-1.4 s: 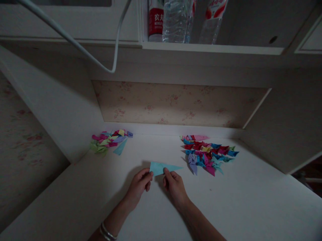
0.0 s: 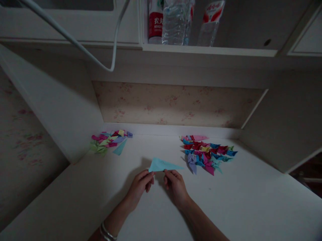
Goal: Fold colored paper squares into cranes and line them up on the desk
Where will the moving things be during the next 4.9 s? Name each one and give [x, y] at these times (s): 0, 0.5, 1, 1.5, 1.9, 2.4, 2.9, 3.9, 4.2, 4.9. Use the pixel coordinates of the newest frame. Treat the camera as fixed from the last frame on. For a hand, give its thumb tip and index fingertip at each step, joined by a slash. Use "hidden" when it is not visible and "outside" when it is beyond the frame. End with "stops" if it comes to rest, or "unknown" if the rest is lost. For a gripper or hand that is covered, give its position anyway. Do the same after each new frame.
light blue folded paper triangle: [162, 165] [163, 166] [160, 168] [161, 168] [161, 168] [160, 168] [160, 167] [197, 135] [203, 136] [204, 138]
left hand: [154, 173]/[155, 177] [153, 173]/[154, 180] [152, 171]/[152, 177] [155, 174]/[154, 179] [155, 173]/[154, 179] [155, 174]/[153, 180] [155, 174]/[154, 180] [193, 136]/[192, 136] [200, 136]/[198, 135] [198, 133]/[197, 133]

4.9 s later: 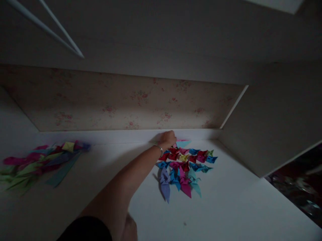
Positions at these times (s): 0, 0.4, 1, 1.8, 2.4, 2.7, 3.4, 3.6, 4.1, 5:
light blue folded paper triangle: [61, 173] [61, 173] [61, 173] [61, 173] [61, 173] [61, 173] [66, 174] [83, 173] [80, 199] [95, 211]
left hand: [174, 139]/[174, 138] [134, 163]/[129, 168] [77, 233]/outside [75, 235]/outside [78, 233]/outside [83, 232]/[79, 234] unknown

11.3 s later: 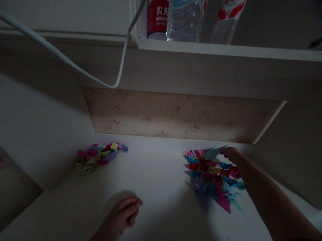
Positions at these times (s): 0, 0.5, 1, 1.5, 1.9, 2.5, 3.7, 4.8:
left hand: [140, 202]/[141, 206] [139, 201]/[141, 207] [139, 204]/[141, 207] [139, 215]/[142, 215] [140, 222]/[143, 222] [141, 223]/[143, 223] stops

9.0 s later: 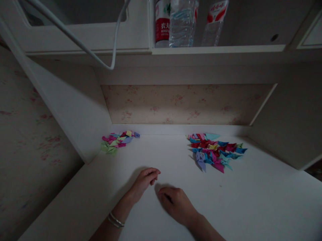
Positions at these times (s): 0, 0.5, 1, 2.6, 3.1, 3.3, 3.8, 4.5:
small light green origami piece: hidden hidden hidden hidden [112, 149] [113, 150] [148, 160] [169, 170]
right hand: [163, 194]/[161, 202] [163, 195]/[161, 203] [163, 195]/[160, 202] [165, 188]/[160, 192] [165, 185]/[162, 186] [165, 186]/[162, 187] [168, 177]/[165, 177] [175, 171]/[171, 173]

